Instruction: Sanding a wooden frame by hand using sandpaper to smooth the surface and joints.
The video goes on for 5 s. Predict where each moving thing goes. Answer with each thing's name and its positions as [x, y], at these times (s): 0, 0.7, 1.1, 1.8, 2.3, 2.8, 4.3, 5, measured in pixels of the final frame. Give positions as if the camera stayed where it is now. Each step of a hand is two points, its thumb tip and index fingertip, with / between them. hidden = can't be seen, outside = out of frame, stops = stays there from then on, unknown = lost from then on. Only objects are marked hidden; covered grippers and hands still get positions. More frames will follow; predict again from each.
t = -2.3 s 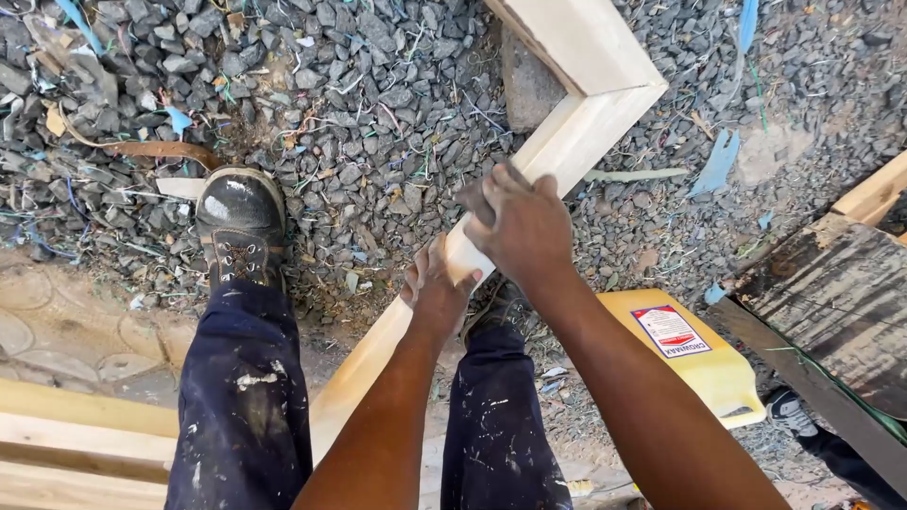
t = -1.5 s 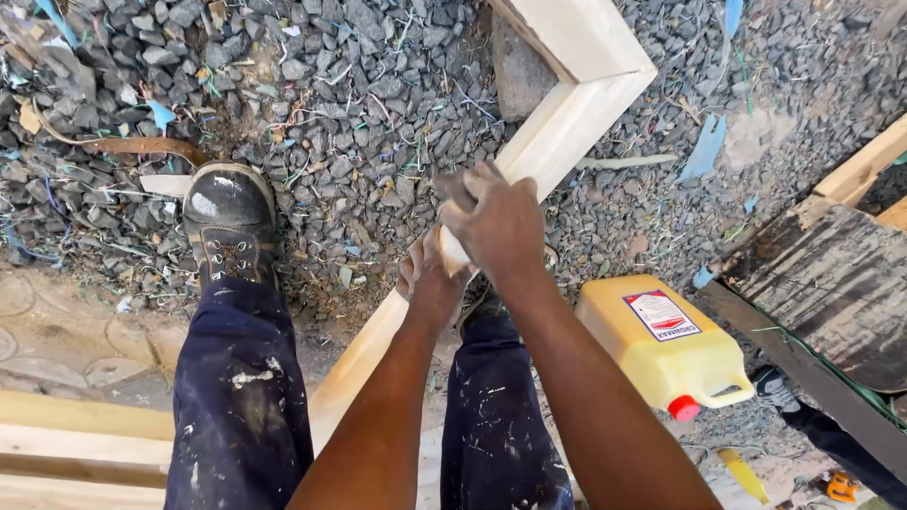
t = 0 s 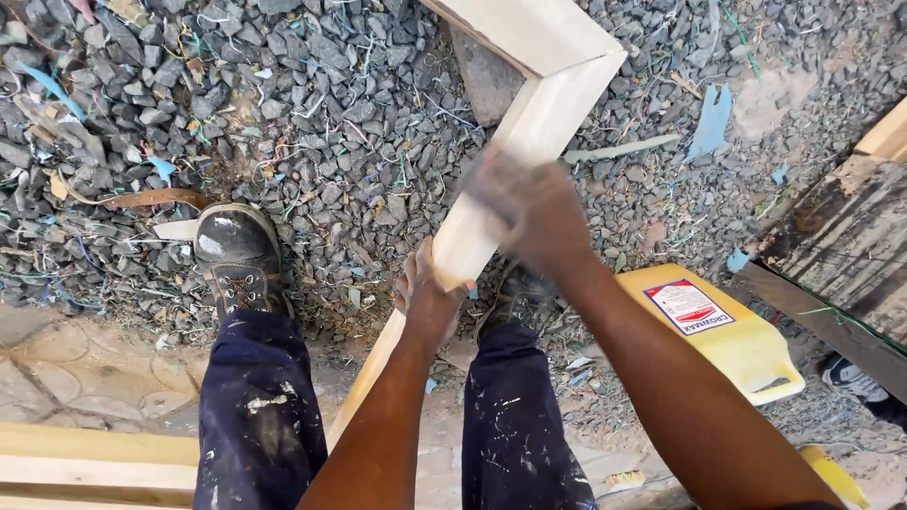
folded dark sandpaper: [492, 181] [570, 92] [626, 58] [609, 65] [599, 89] [593, 106] [577, 102] [630, 79]
left hand: [471, 280]/[427, 238] [523, 220]/[465, 165] [521, 215]/[466, 165] [523, 216]/[468, 167] [522, 210]/[463, 167] [501, 36]/[436, 33] outside/[467, 10] [517, 4]/[463, 19]
right hand: [485, 216]/[475, 181] [549, 124]/[583, 69] [594, 87]/[654, 29] [574, 97]/[637, 47] [573, 113]/[618, 80] [560, 113]/[596, 104] [564, 83]/[594, 98] [609, 55]/[643, 63]

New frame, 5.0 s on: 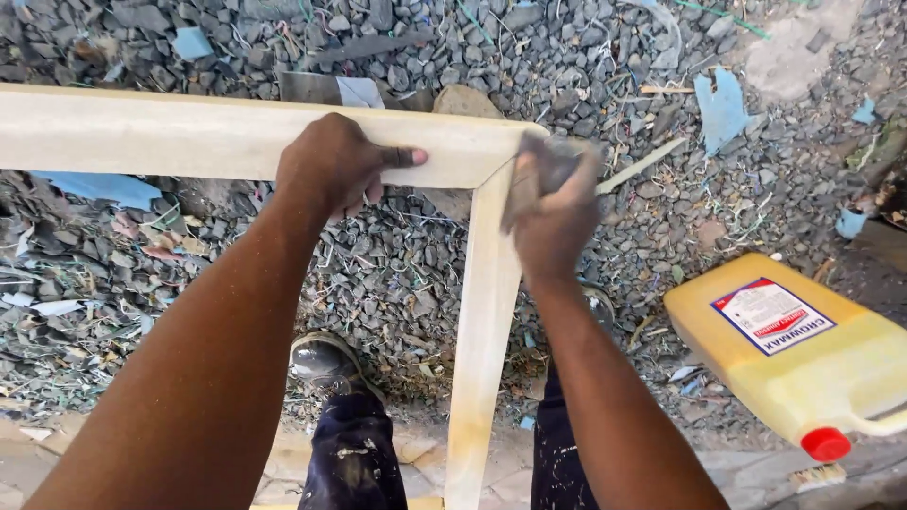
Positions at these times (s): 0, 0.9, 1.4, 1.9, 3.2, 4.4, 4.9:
folded dark sandpaper: [550, 167] [507, 197] [558, 146] [505, 200] [510, 266] [469, 258] [463, 262]
left hand: [417, 154]/[375, 193] [410, 152]/[374, 189] [415, 149]/[372, 191] [415, 144]/[374, 185] [484, 343]/[453, 306] [490, 419]/[451, 384] [485, 422]/[457, 413]
right hand: [519, 156]/[559, 146] [489, 188]/[524, 177] [531, 134]/[588, 124] [489, 189]/[524, 173] [507, 284]/[522, 229] [474, 275]/[462, 265] [480, 286]/[488, 283]

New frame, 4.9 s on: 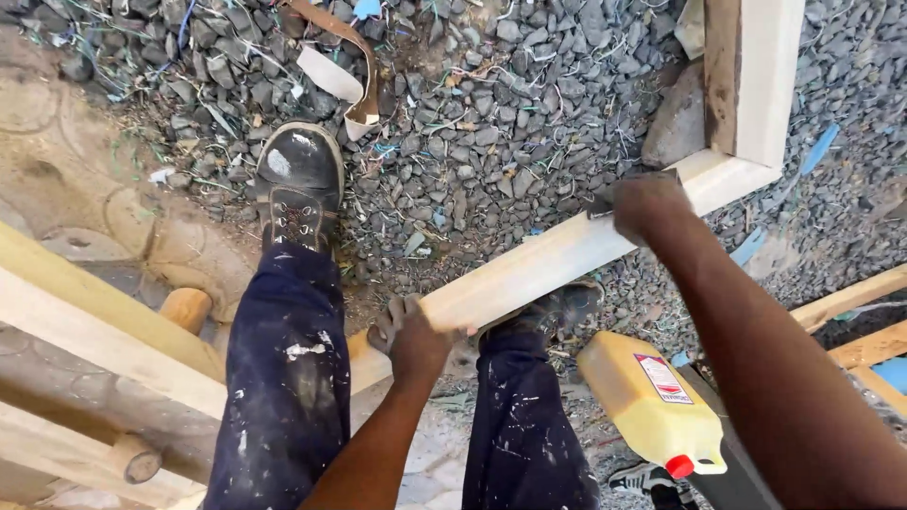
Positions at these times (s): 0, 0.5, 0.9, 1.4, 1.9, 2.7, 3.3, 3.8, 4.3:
folded dark sandpaper: [633, 194] [619, 214] [628, 219] [686, 191] [634, 199] [694, 174] [674, 199] [601, 200] [521, 285]
left hand: [456, 330]/[420, 305] [452, 331]/[420, 301] [462, 330]/[430, 288] [459, 329]/[431, 288] [454, 296]/[431, 280] [461, 303]/[433, 282] [463, 301]/[437, 283] [447, 292]/[432, 279] [451, 287]/[430, 276]
right hand: [625, 222]/[626, 225] [585, 249]/[559, 230] [629, 242]/[621, 229] [671, 208]/[649, 196] [635, 226]/[633, 200] [661, 179]/[699, 160] [648, 219]/[637, 184] [608, 262]/[585, 209] [529, 316]/[520, 278]

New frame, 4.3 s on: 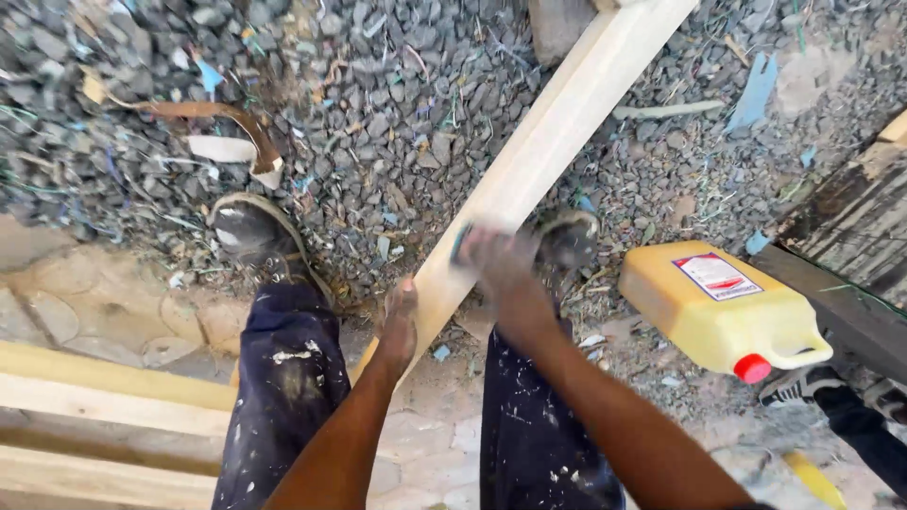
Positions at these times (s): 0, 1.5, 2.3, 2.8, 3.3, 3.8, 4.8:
folded dark sandpaper: [479, 248] [393, 326] [408, 292] [418, 283] [420, 270] [424, 293] [381, 340]
left hand: [408, 279]/[407, 273] [399, 352]/[372, 337] [406, 353]/[379, 342] [404, 353]/[376, 345] [403, 352]/[377, 341] [402, 353]/[376, 344] [389, 350]/[385, 318]
right hand: [501, 274]/[475, 242] [405, 344]/[383, 336] [408, 307]/[395, 294] [420, 296]/[408, 283] [428, 306]/[402, 288] [411, 329]/[402, 304] [395, 358]/[378, 349]

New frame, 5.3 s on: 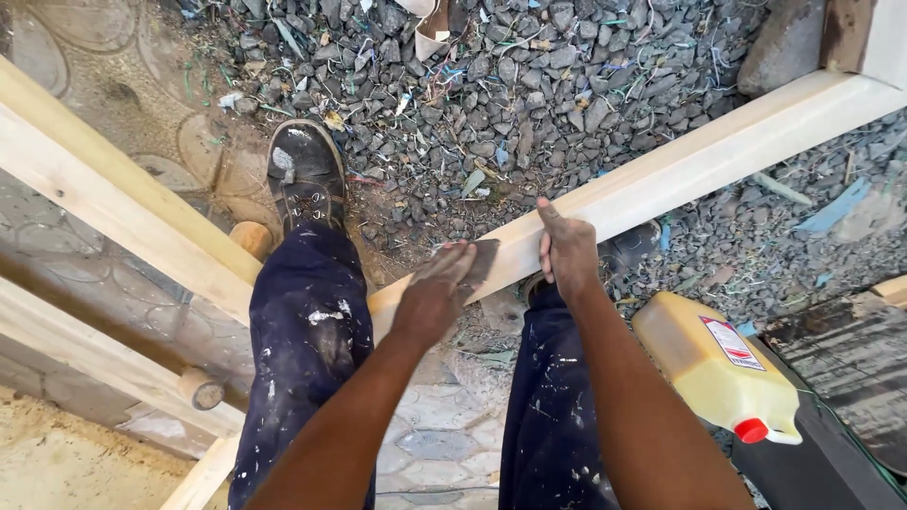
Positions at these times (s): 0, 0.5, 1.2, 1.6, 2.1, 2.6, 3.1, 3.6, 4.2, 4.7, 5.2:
folded dark sandpaper: [471, 264] [489, 244] [486, 254] [475, 258] [477, 237] [482, 231] [476, 215] [432, 271] [477, 240] [484, 225] [459, 244]
left hand: [474, 281]/[469, 247] [505, 253]/[494, 230] [503, 274]/[485, 248] [489, 270]/[470, 248] [512, 216]/[470, 210] [506, 220]/[455, 204] [498, 223]/[464, 194] [452, 275]/[450, 278] [487, 248]/[483, 254] [498, 224]/[495, 232] [478, 246]/[468, 257]
right hand: [541, 199]/[540, 251] [530, 201]/[529, 251] [560, 189]/[530, 250] [558, 190]/[531, 251] [553, 190]/[534, 251] [546, 193]/[531, 251] [539, 197]/[530, 252] [538, 201]/[531, 251] [534, 203]/[527, 249] [532, 205]/[524, 247] [537, 205]/[522, 240]

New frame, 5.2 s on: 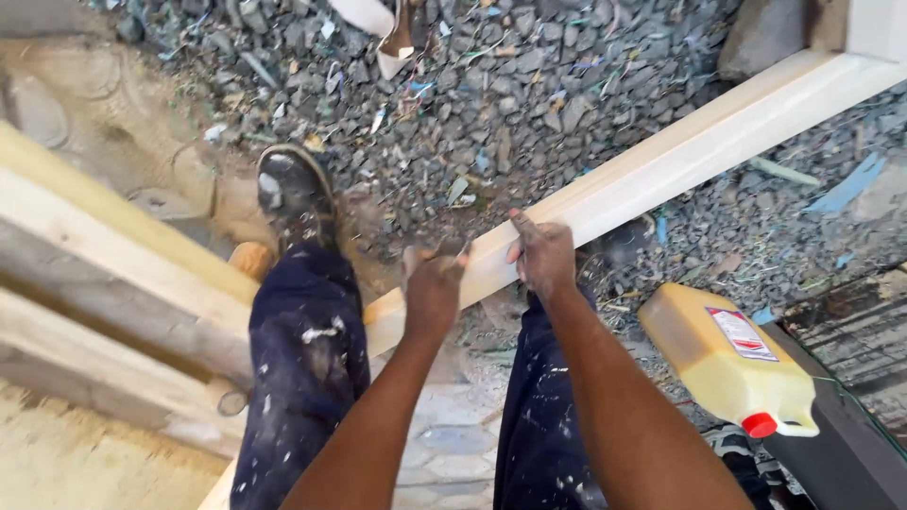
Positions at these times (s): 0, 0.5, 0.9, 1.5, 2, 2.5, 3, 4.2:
folded dark sandpaper: [449, 255] [450, 264] [461, 257] [457, 256] [419, 265] [485, 226] [412, 278] [411, 292]
left hand: [467, 258]/[460, 267] [470, 269]/[454, 270] [473, 265]/[472, 270] [470, 259]/[468, 270] [441, 262]/[435, 268] [505, 233]/[502, 246] [431, 264]/[427, 277] [422, 308]/[411, 297]
right hand: [519, 215]/[507, 250] [520, 225]/[506, 249] [514, 217]/[507, 258] [514, 216]/[508, 258] [516, 219]/[508, 260] [515, 215]/[508, 257] [518, 217]/[510, 258] [451, 264]/[459, 304]

